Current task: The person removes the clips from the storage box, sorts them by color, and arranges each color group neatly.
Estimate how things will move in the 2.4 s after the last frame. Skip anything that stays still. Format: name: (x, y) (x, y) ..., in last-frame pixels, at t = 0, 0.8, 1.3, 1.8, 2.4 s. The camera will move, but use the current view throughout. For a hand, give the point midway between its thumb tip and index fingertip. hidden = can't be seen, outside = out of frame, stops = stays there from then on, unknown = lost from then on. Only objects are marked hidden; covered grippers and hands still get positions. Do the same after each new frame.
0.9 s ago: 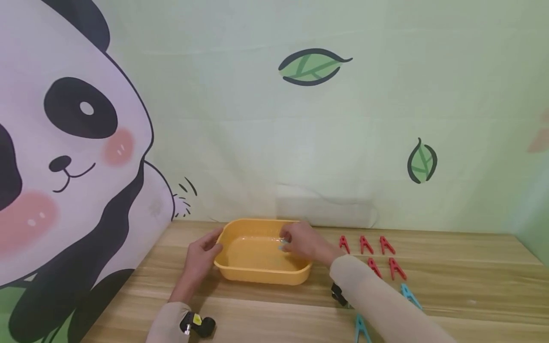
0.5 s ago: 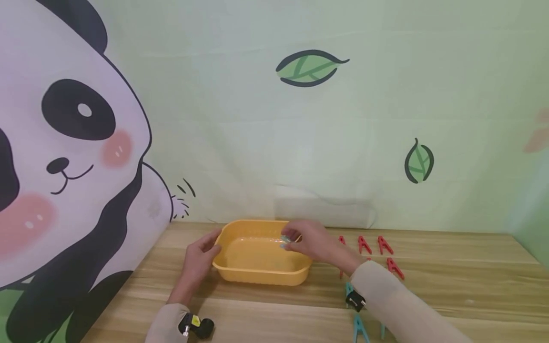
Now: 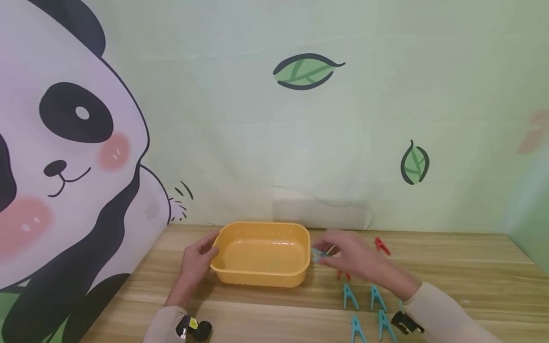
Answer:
blue plastic clip: (319, 255) (392, 287) (408, 317) (412, 330) (411, 329)
right hand: (308, 249) (370, 281) (383, 314) (389, 329) (394, 313)

